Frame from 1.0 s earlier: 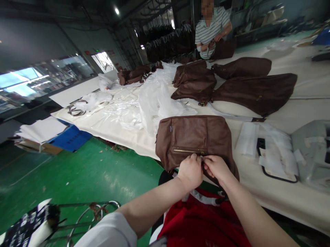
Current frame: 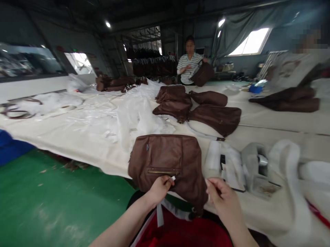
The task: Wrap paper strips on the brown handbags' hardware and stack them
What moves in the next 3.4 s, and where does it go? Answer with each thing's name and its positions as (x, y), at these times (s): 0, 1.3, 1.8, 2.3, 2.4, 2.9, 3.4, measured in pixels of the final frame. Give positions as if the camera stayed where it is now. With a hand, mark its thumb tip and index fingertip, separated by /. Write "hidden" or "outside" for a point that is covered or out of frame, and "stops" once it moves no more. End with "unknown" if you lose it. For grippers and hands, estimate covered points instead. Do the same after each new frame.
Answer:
right hand: (207, 183)/(206, 185) (240, 194)/(239, 194) (173, 179)/(174, 185) (172, 182)/(174, 186) (173, 184)/(173, 185) (171, 185)/(173, 188) (178, 175)/(177, 186)

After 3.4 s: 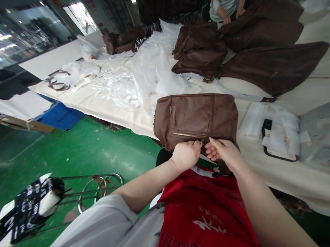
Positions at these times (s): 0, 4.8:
left hand: (200, 147)/(200, 148) (176, 119)/(171, 117)

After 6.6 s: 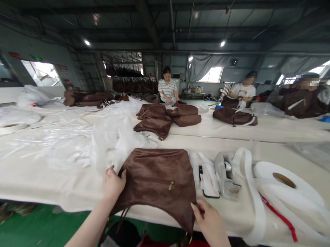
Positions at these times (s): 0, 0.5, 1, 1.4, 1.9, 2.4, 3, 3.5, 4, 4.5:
brown handbag with curved top: (157, 180) (157, 180) (157, 176) (158, 174) (157, 177) (157, 175) stops
small white paper piece: hidden hidden (181, 204) (155, 186) (156, 193) (161, 190) (161, 193) (159, 187) stops
left hand: (126, 169)/(117, 164) (158, 197)/(159, 183) (175, 207)/(176, 207) (156, 186)/(152, 188) (156, 191)/(156, 192) (161, 192)/(164, 196) (162, 187)/(165, 190) (160, 190)/(164, 191) (159, 189)/(163, 191) (163, 198)/(165, 188)
right hand: (194, 205)/(195, 208) (205, 189)/(203, 188) (187, 200)/(186, 200) (170, 188)/(176, 190) (166, 189)/(165, 195) (165, 192)/(165, 195) (165, 187)/(165, 194) (166, 182)/(164, 188) (160, 187)/(162, 194) (164, 187)/(165, 194)

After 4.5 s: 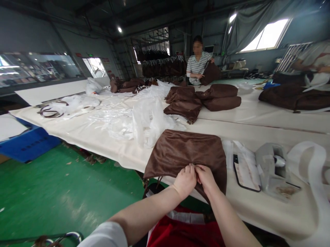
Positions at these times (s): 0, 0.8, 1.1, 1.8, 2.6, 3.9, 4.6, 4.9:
left hand: (192, 175)/(194, 167) (195, 168)/(190, 169) (194, 168)/(191, 169) (189, 169)/(190, 170) (190, 171)/(192, 171) (190, 170)/(193, 178) (185, 173)/(191, 172) (187, 171)/(189, 169)
right hand: (194, 166)/(194, 172) (274, 173)/(271, 170) (292, 179)/(285, 180) (257, 186)/(254, 187) (193, 173)/(194, 176) (192, 170)/(194, 176) (194, 167)/(189, 172) (191, 169)/(189, 173)

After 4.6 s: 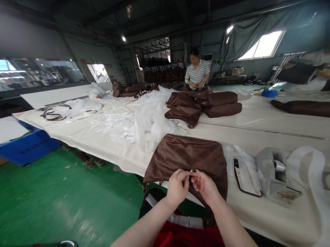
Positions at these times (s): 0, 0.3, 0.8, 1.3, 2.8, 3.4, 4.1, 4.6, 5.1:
small white paper piece: (191, 172) (190, 173) (194, 174) (202, 177) (204, 176) (203, 173) (203, 169) stops
left hand: (186, 177)/(192, 175) (188, 175)/(190, 173) (190, 174)/(192, 183) (199, 169)/(199, 170) (199, 175)/(199, 160) (184, 165)/(181, 151) (153, 157)/(156, 153) (141, 169)/(142, 167) (143, 170)/(144, 168)
right hand: (195, 171)/(190, 176) (192, 173)/(190, 177) (194, 175)/(192, 180) (204, 179)/(202, 181) (205, 176)/(206, 179) (197, 172)/(195, 173) (213, 187)/(213, 181) (201, 174)/(200, 168) (202, 174)/(203, 169)

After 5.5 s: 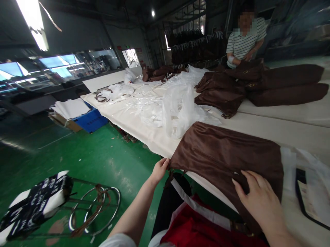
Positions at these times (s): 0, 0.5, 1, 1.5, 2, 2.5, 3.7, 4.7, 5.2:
brown handbag with curved top: (229, 158) (225, 153) (241, 160) stops
long white paper strip: hidden hidden (327, 199) (290, 184) (208, 219) (195, 213) (161, 196) (165, 210) (165, 208)
right hand: (236, 182)/(243, 171) (238, 188)/(233, 172) (319, 203)/(310, 189) (309, 224)/(302, 212) (219, 214)/(216, 217) (202, 209)/(200, 211) (181, 184)/(181, 187) (192, 183)/(192, 185) (188, 189)/(189, 187)

